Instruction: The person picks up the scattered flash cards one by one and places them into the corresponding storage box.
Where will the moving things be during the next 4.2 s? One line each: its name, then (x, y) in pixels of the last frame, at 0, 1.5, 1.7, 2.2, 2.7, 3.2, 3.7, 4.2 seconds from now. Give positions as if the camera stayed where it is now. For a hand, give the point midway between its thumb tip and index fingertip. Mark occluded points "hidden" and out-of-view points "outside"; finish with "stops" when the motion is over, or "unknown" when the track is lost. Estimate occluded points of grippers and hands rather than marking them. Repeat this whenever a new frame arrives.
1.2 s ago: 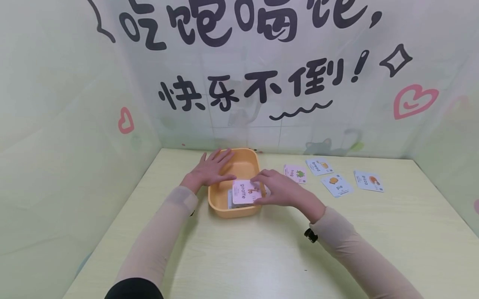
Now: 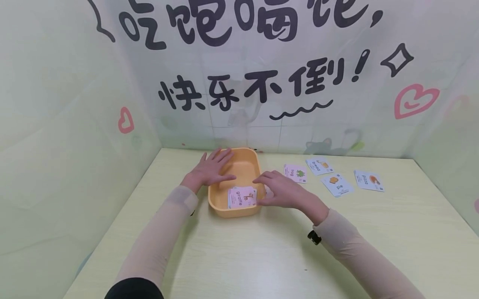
right hand: (249, 193) (305, 168) (314, 167) (333, 171) (344, 179) (340, 183) (337, 186) (334, 188)

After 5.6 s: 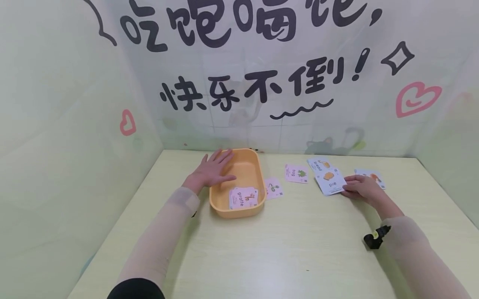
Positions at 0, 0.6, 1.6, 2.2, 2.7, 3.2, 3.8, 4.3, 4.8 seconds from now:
blue pie flash card: (332, 182) (318, 176) (269, 179) (257, 189) (243, 199) stops
right hand: (336, 183) (321, 178) (276, 175) (262, 179) (265, 181) (273, 181) (286, 182) (302, 182) (321, 178)

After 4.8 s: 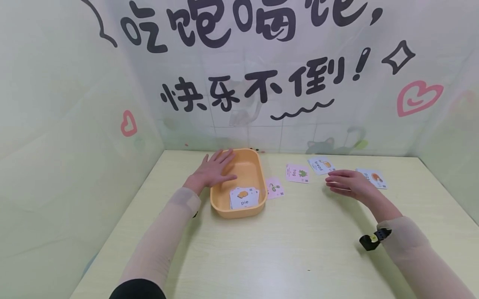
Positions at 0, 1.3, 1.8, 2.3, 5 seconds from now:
right hand: (321, 176) (366, 172) unknown

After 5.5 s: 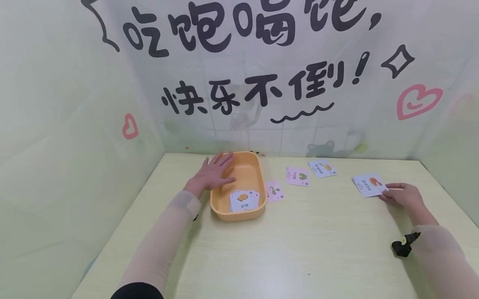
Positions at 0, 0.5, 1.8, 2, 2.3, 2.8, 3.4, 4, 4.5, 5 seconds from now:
blue pizza flash card: hidden (361, 184) (341, 179) (335, 177) (325, 175) (311, 171) (287, 168) (266, 177) (258, 187) (258, 192)

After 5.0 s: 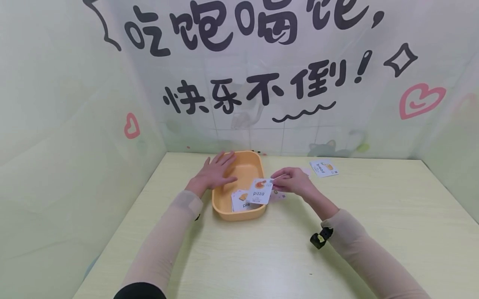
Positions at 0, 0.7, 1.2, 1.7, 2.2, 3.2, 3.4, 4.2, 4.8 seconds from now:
blue pizza flash card: (260, 191) (245, 199) stops
right hand: (267, 180) (270, 181) (280, 180) (292, 176) (302, 175) (302, 172) (301, 173) (298, 174) (297, 177)

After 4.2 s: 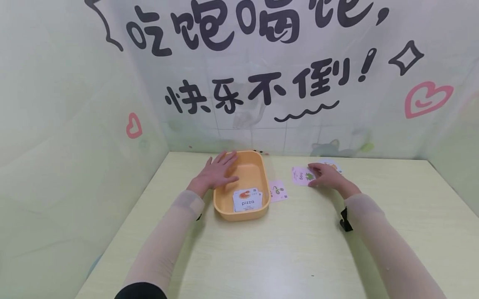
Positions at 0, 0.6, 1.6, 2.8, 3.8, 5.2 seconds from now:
pink frog flash card: (304, 176) (306, 179) (301, 177) (258, 181) (251, 196) (249, 202)
right hand: (301, 174) (299, 178) (298, 171) (257, 172) (247, 183) (267, 175)

